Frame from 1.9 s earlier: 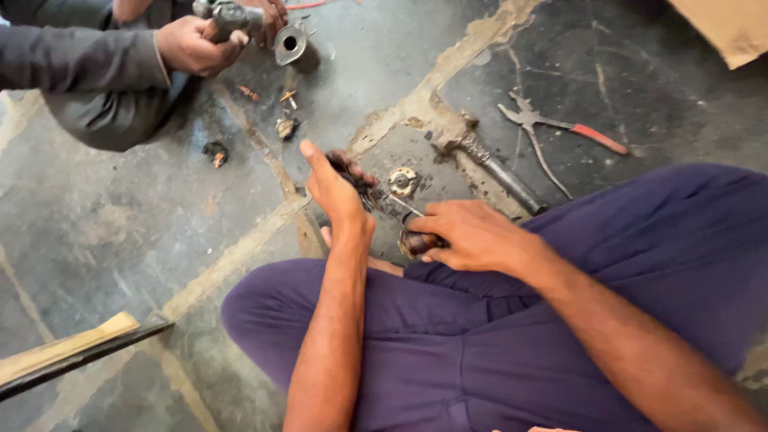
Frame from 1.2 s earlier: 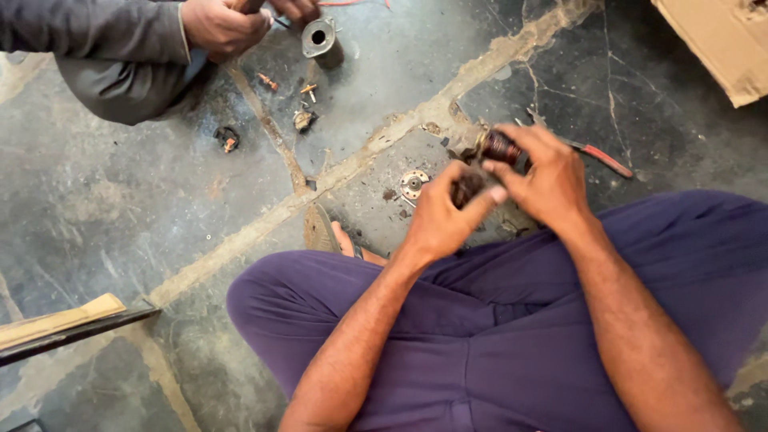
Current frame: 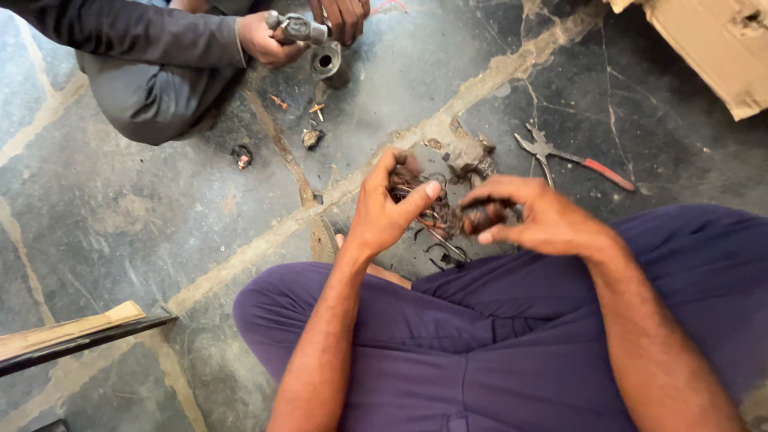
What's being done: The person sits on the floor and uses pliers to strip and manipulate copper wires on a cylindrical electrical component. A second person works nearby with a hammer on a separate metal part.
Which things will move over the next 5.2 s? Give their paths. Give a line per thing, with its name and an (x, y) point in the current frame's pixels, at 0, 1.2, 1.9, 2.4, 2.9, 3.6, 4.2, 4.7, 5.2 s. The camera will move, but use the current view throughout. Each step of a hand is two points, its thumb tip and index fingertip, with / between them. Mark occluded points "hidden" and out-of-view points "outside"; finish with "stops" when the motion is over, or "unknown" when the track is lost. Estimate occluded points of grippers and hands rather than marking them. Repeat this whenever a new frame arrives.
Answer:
cylindrical copper-wound spool: (482, 217) (534, 189) (496, 161) (510, 144) (494, 159) (476, 235) (489, 180) (485, 239) (494, 239)
tangled copper wire bundle: (420, 199) (470, 204) (474, 228) (488, 241) (496, 233) (456, 203) (495, 226) (473, 196) (472, 198)
left hand: (432, 187)/(421, 168) (472, 179)/(455, 187) (454, 186)/(448, 203) (457, 198)/(451, 216) (454, 192)/(451, 210) (410, 166)/(413, 187) (472, 218)/(467, 220) (452, 174)/(439, 181) (432, 174)/(438, 185)
right hand: (482, 240)/(465, 200) (534, 195)/(530, 163) (502, 178)/(487, 148) (541, 165)/(506, 127) (515, 189)/(484, 153) (485, 257)/(473, 219) (522, 214)/(479, 161) (499, 261)/(490, 225) (497, 256)/(496, 217)

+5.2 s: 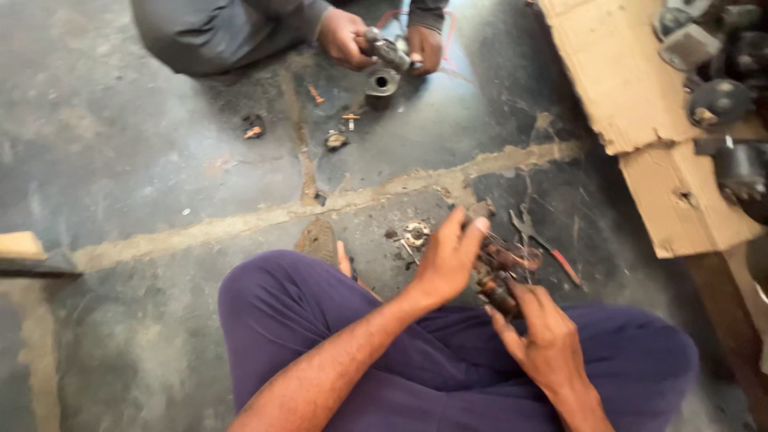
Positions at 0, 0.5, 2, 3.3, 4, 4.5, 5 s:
cylindrical copper-wound spool: (499, 296) (558, 262) (558, 257) (518, 304) (509, 263) (516, 264) (488, 248)
tangled copper wire bundle: (504, 256) (545, 301) (535, 297) (522, 286) (502, 253) (508, 287) (479, 242)
left hand: (481, 223)/(473, 233) (521, 269)/(505, 270) (515, 268)/(500, 264) (510, 246)/(500, 257) (485, 228)/(481, 239) (495, 248)/(485, 250) (462, 222)/(453, 239)
right hand: (494, 312)/(511, 279) (556, 279)/(563, 240) (556, 283)/(575, 245) (513, 311)/(524, 285) (520, 285)/(523, 255) (536, 285)/(541, 260) (490, 270)/(503, 218)

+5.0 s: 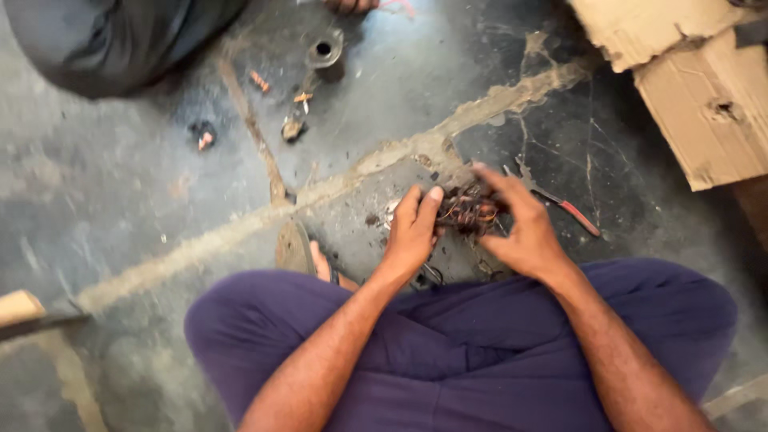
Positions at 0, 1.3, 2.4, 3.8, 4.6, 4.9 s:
cylindrical copper-wound spool: (470, 214) (457, 203) (457, 227) (471, 223) stops
tangled copper wire bundle: (462, 208) (495, 171) (575, 166) (529, 167) (487, 214) (543, 194)
left hand: (438, 191)/(435, 211) (467, 226)/(463, 192) (448, 246)/(462, 206) (459, 240)/(466, 201) stops
right hand: (478, 236)/(478, 177) (511, 186)/(486, 177) (604, 183)/(572, 166) (562, 176)/(550, 168) (488, 221)/(485, 198) (557, 202)/(538, 183)

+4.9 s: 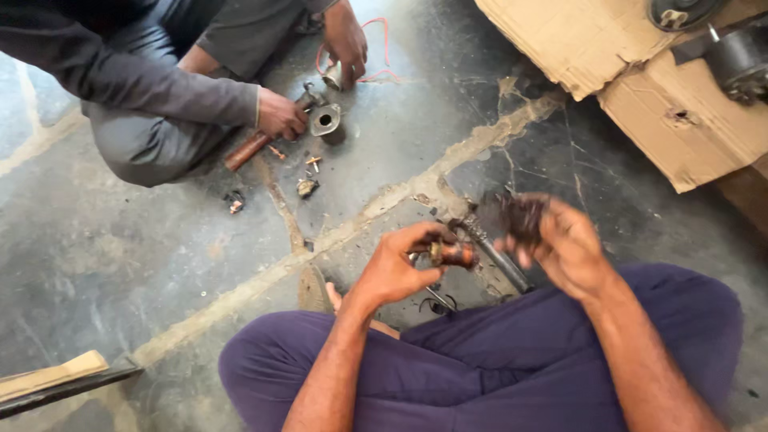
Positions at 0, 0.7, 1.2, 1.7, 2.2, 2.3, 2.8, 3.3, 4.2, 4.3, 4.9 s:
cylindrical copper-wound spool: (452, 254) (446, 251) (453, 243) (454, 248) (453, 240) (435, 237) (457, 244) (435, 242) stops
tangled copper wire bundle: (514, 217) (478, 256) (487, 231) (508, 210) (494, 212) (477, 245) (481, 217) (499, 220) (495, 215) (490, 212) (458, 268)
left hand: (440, 269)/(445, 235) (426, 262)/(439, 231) (433, 258)/(441, 229) (438, 262)/(442, 234) (433, 256)/(444, 229) (420, 249)/(430, 223) (442, 257)/(449, 232) (426, 258)/(433, 227) (425, 258)/(431, 230) (431, 259)/(435, 232) (432, 254)/(431, 223)
right hand: (525, 222)/(509, 208) (470, 265)/(465, 244) (475, 238)/(475, 220) (505, 216)/(500, 206) (491, 217)/(489, 204) (465, 247)/(462, 233) (485, 214)/(487, 202) (514, 212)/(494, 212) (518, 199)/(497, 205) (508, 202)/(494, 201) (462, 249)/(451, 255)

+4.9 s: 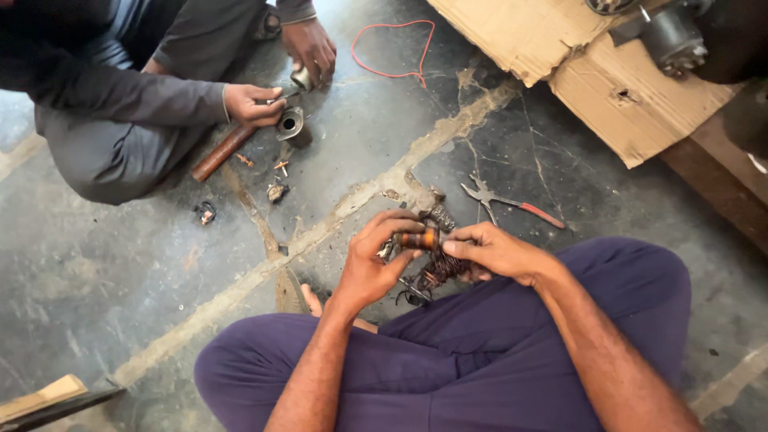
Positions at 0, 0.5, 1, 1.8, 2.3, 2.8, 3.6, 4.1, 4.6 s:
cylindrical copper-wound spool: (420, 239) (449, 208) (454, 224) (468, 221) (465, 230) (453, 238) (451, 238) (449, 238) (392, 221)
tangled copper wire bundle: (445, 265) (412, 232) (410, 242) (424, 246) (424, 241) (419, 233) (413, 236) (423, 243) (432, 234)
left hand: (417, 253)/(413, 222) (431, 240)/(420, 221) (430, 249)/(413, 231) (430, 253)/(428, 235) (441, 260)/(416, 238) (426, 251)/(411, 213) (427, 248)/(411, 215) (437, 268)/(425, 213) (410, 232)/(394, 219)
right hand: (448, 246)/(438, 253) (458, 230)/(445, 223) (448, 248)/(447, 195) (471, 230)/(478, 201) (452, 239)/(474, 211) (441, 246)/(450, 229) (443, 246)/(444, 230) (442, 247)/(449, 219) (489, 239)/(511, 194)

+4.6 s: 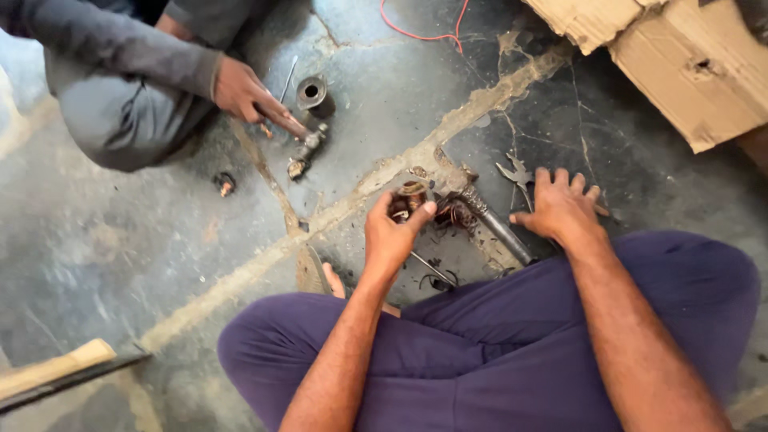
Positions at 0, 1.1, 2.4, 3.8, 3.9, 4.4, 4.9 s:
cylindrical copper-wound spool: (412, 198) (371, 184) (378, 189) (393, 187) (397, 190) (378, 192) (393, 208)
tangled copper wire bundle: (455, 212) (418, 159) (435, 170) (478, 147) (473, 151) (428, 200) (455, 230)
red-handled pliers: (535, 186) (442, 223) (445, 214) (477, 190) (472, 193) (487, 225) (528, 214)
left hand: (431, 210)/(414, 196) (381, 188)/(365, 174) (393, 189)/(378, 179) (388, 201)/(390, 173) (390, 207)/(396, 175) (373, 193)/(372, 170) (384, 207)/(394, 182)
right hand: (515, 217)/(541, 169) (441, 248)/(432, 251) (479, 236)/(461, 197) (476, 208)/(455, 227) (477, 210)/(456, 228) (500, 242)/(501, 241) (466, 254)/(467, 175)

